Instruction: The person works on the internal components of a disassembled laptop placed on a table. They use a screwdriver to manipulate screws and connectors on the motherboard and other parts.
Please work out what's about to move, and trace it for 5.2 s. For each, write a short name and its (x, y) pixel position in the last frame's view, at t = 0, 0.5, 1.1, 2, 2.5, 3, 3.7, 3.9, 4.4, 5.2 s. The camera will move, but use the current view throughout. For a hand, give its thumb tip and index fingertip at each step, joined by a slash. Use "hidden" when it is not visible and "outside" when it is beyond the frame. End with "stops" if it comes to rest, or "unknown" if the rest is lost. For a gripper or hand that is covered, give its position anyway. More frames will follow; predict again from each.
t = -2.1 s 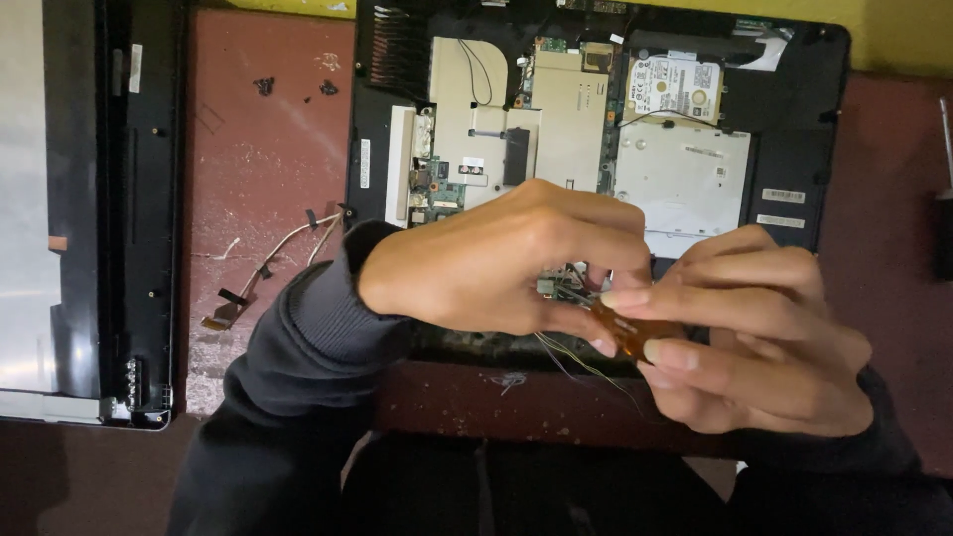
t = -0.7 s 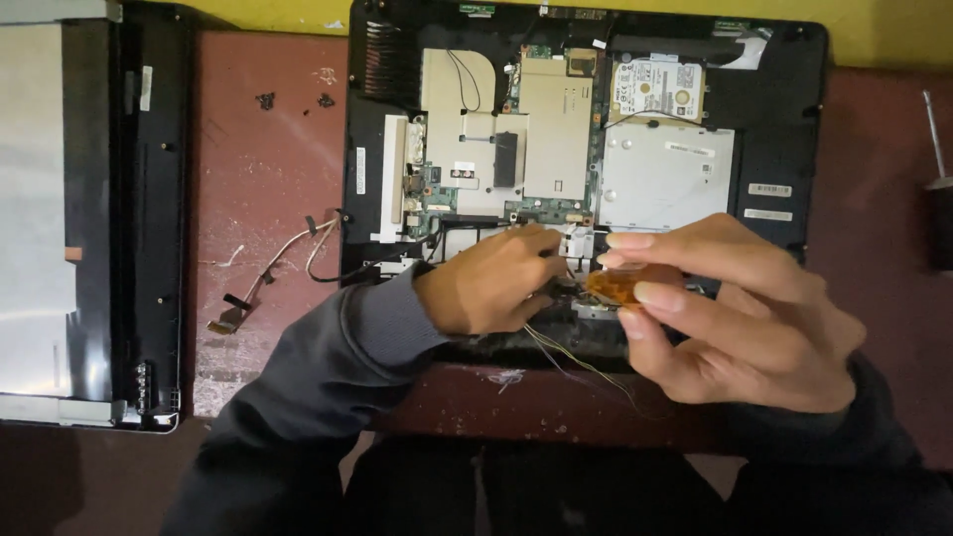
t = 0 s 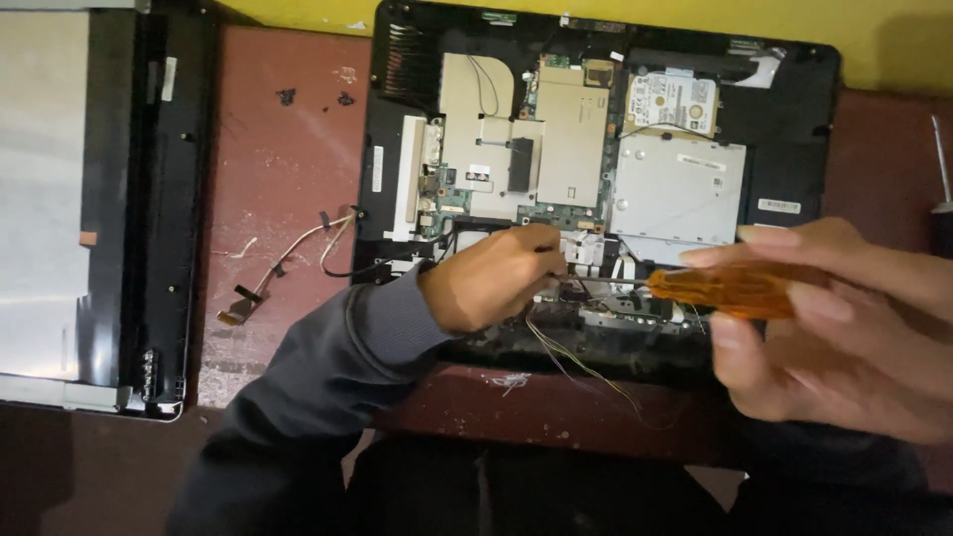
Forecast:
orange-handled screwdriver: (692, 286) (731, 266) (741, 263) (751, 257) (752, 257) (616, 294) (587, 258) (598, 252) (595, 252) (562, 299)
left hand: (552, 285)/(555, 280) (476, 211)/(497, 199) (550, 158)/(551, 167) (549, 162)/(561, 155) (551, 164)/(562, 156) (508, 213)/(520, 195) (489, 291)/(500, 282) (482, 287)/(495, 277) (482, 293)/(493, 283) (468, 287)/(483, 296)
right hand: (715, 336)/(732, 252) (789, 221)/(741, 252) (795, 288)/(748, 282) (753, 307)/(852, 257) (754, 301)/(865, 258) (663, 324)/(697, 281) (622, 262)/(643, 230) (639, 254)/(625, 232) (639, 273)/(604, 227) (613, 323)/(622, 311)

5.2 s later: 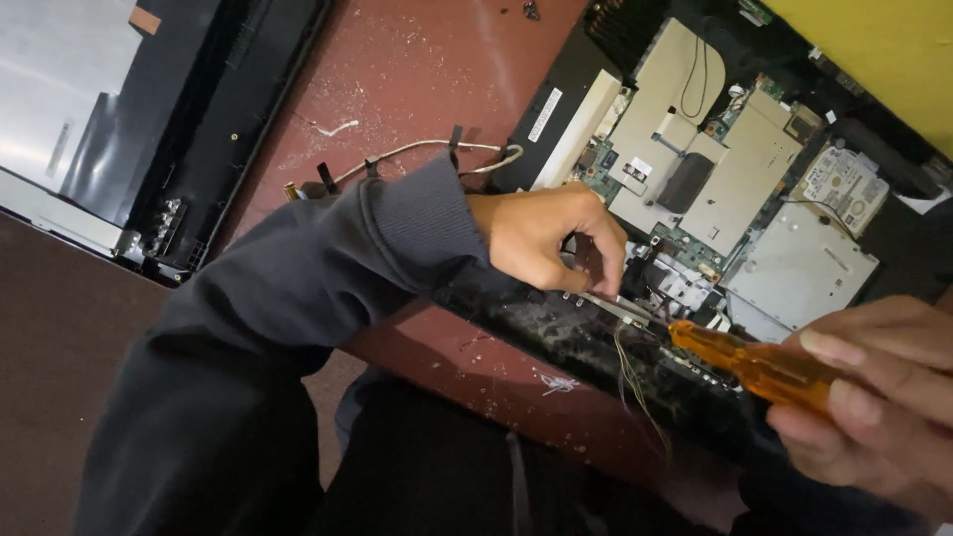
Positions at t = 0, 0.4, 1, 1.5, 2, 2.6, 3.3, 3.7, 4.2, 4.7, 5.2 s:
orange-handled screwdriver: (715, 350) (712, 363) (706, 364) (697, 366) (703, 372) (686, 365) (689, 363) (697, 361) (701, 367) (705, 367) (708, 359)
left hand: (593, 286)/(608, 303) (589, 278)/(607, 300) (591, 284)/(605, 301) (588, 280)/(603, 301) (581, 272)/(601, 300) (575, 272)/(602, 298) (573, 286)/(588, 305) (582, 296)/(592, 304) (583, 295)/(591, 306) (581, 296)/(593, 305) (566, 284)/(589, 303)
right hand: (769, 401)/(801, 400) (783, 440)/(818, 412) (778, 434)/(814, 419) (790, 484)/(780, 443) (771, 469)/(819, 466) (764, 489)/(756, 441) (784, 469)/(767, 448) (762, 439)/(765, 407) (766, 454)/(804, 409) (789, 460)/(796, 420) (789, 438)/(802, 431)

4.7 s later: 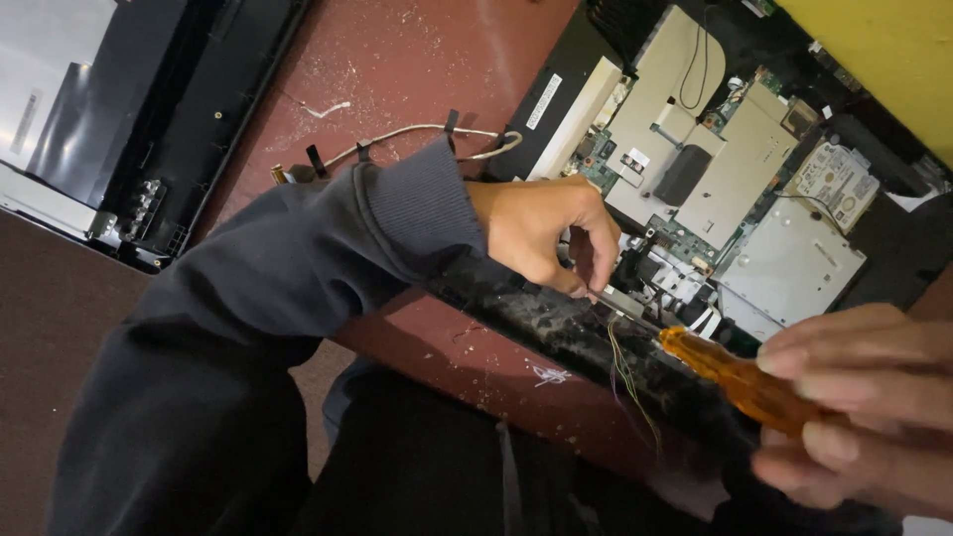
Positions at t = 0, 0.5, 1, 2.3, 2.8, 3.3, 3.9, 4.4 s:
orange-handled screwdriver: (703, 359) (706, 351) (705, 349) (718, 344) (715, 349) (711, 360) stops
left hand: (581, 288)/(593, 296) (566, 275)/(589, 294) (553, 267)/(588, 292) (556, 261)/(588, 286) (553, 261)/(586, 287) (555, 261)/(587, 287) stops
right hand: (784, 451)/(793, 412) (784, 429)/(798, 423) (793, 361)/(822, 341) (774, 400)/(791, 357) (827, 398)/(820, 401) (772, 432)/(795, 401) (763, 453)/(827, 431) (750, 492)/(834, 452)

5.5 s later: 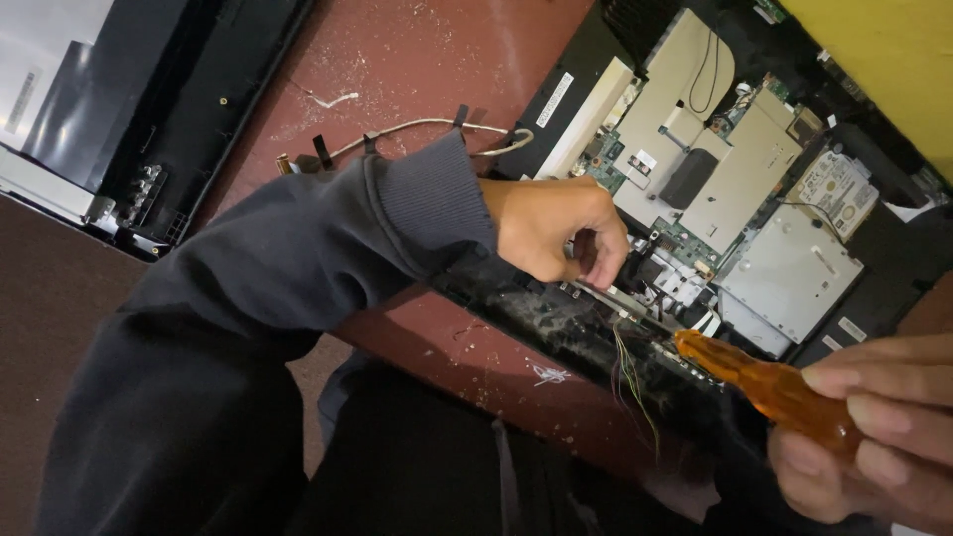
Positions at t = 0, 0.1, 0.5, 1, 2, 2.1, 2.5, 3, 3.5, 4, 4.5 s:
orange-handled screwdriver: (719, 362) (722, 357) (704, 361) (703, 363) (754, 386) (752, 382) (749, 374) (694, 355) (685, 346) (708, 353) (704, 354)
right hand: (818, 450)/(871, 434) (815, 446)/(860, 440) (753, 405)/(805, 407) (736, 424)/(791, 408) (752, 428)/(802, 426) (750, 419)/(806, 416) (789, 466)/(774, 428) (736, 433)/(764, 379) (748, 421)/(750, 357) (731, 421)/(779, 375) (733, 441)/(782, 382)

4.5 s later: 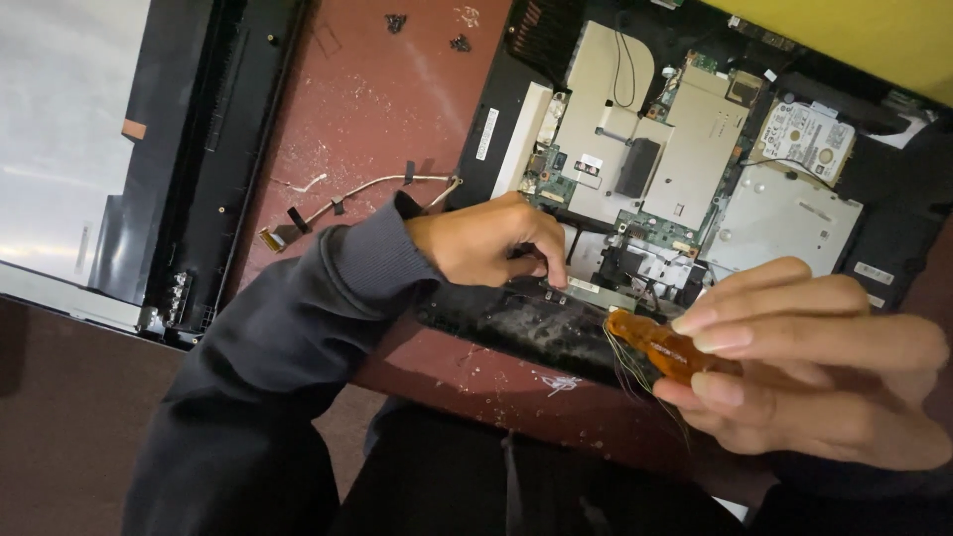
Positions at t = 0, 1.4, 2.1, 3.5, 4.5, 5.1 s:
orange-handled screwdriver: (640, 332) (652, 341) (659, 341) (646, 348) (643, 343) (649, 339)
left hand: (545, 272)/(565, 287) (545, 273)/(565, 289) (545, 273)/(566, 289) (551, 237)/(582, 246) (558, 288)/(575, 290) (556, 286)/(575, 288)
right hand: (694, 412)/(705, 343) (701, 402)/(727, 391) (725, 406)/(746, 341) (681, 429)/(723, 396) (692, 424)/(699, 394) (710, 407)/(713, 381)

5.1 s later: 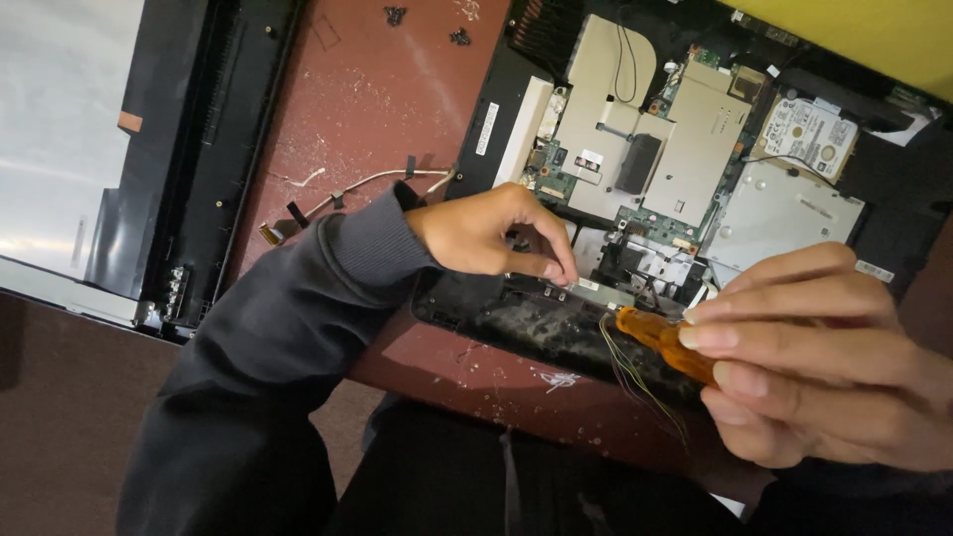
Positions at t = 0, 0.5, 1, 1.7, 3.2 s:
left hand: (558, 279)/(576, 282) (558, 280)/(577, 282) (555, 279)/(576, 284) (539, 285)/(564, 275) (541, 278)/(555, 277)
right hand: (711, 398)/(714, 371) (672, 404)/(719, 386) (718, 409)/(692, 344) (701, 385)/(706, 316) (659, 341)/(705, 305)

